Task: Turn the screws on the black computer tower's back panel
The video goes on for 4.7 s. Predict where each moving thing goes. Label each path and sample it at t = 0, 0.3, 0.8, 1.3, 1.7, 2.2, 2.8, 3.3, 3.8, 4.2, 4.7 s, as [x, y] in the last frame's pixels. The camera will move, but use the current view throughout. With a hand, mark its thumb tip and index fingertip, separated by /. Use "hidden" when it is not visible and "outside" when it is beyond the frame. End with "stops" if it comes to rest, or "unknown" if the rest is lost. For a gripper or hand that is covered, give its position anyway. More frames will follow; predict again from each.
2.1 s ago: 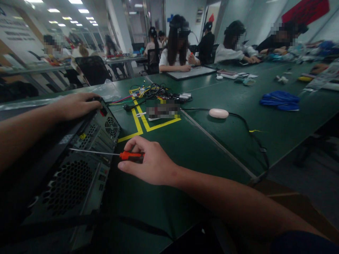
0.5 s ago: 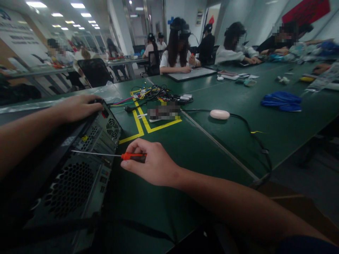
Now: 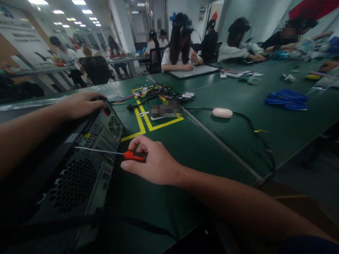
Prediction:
right hand: [121, 166]/[128, 156] [125, 163]/[130, 155] [124, 163]/[130, 155] [122, 163]/[129, 156] [123, 156]/[125, 163] [124, 165]/[129, 157] [123, 162]/[128, 155] [123, 161]/[126, 154] [123, 158]/[127, 155] [126, 162]/[129, 154] [124, 162]/[129, 154]

